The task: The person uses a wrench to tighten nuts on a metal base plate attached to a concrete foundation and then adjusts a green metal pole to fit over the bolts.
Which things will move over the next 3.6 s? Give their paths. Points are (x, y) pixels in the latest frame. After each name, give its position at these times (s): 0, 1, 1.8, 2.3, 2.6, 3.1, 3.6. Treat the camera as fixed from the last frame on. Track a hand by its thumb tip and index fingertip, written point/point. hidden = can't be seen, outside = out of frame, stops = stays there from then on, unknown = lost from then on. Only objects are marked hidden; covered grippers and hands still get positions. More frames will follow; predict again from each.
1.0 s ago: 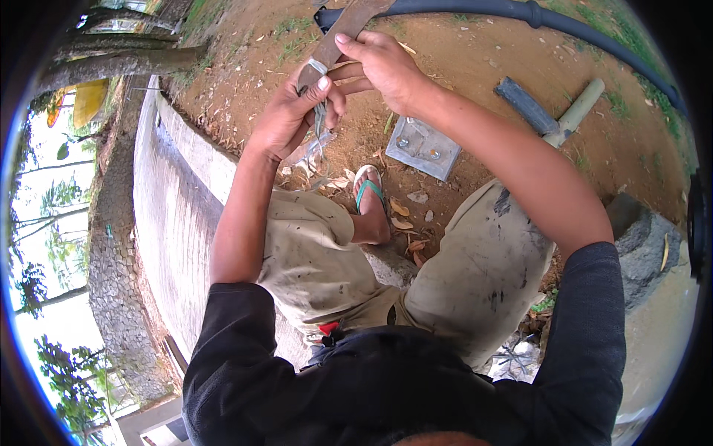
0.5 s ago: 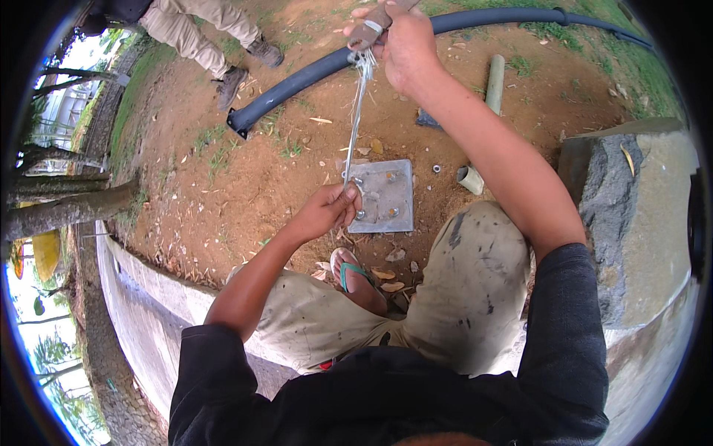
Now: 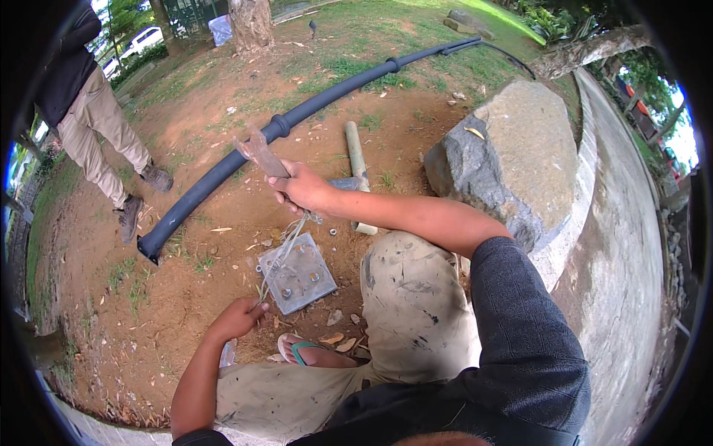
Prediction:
rusty brown flat wrench: (273, 164) (268, 312) (287, 318) (304, 318) (299, 319) (304, 322) (298, 320)
pale green-white string: (283, 250) (336, 297) (336, 297) (336, 297) (336, 297) hidden hidden
left hand: (266, 307)/(262, 318) (208, 315)/(210, 310) (285, 342)/(289, 346) (312, 337)/(320, 339) (295, 332)/(309, 336) (303, 337)/(308, 336) (295, 337)/(301, 335)
right hand: (267, 179)/(268, 178) (258, 313)/(258, 317) (282, 320)/(280, 322) (296, 312)/(297, 320) (286, 322)/(287, 330) (282, 329)/(292, 337) (278, 326)/(282, 334)

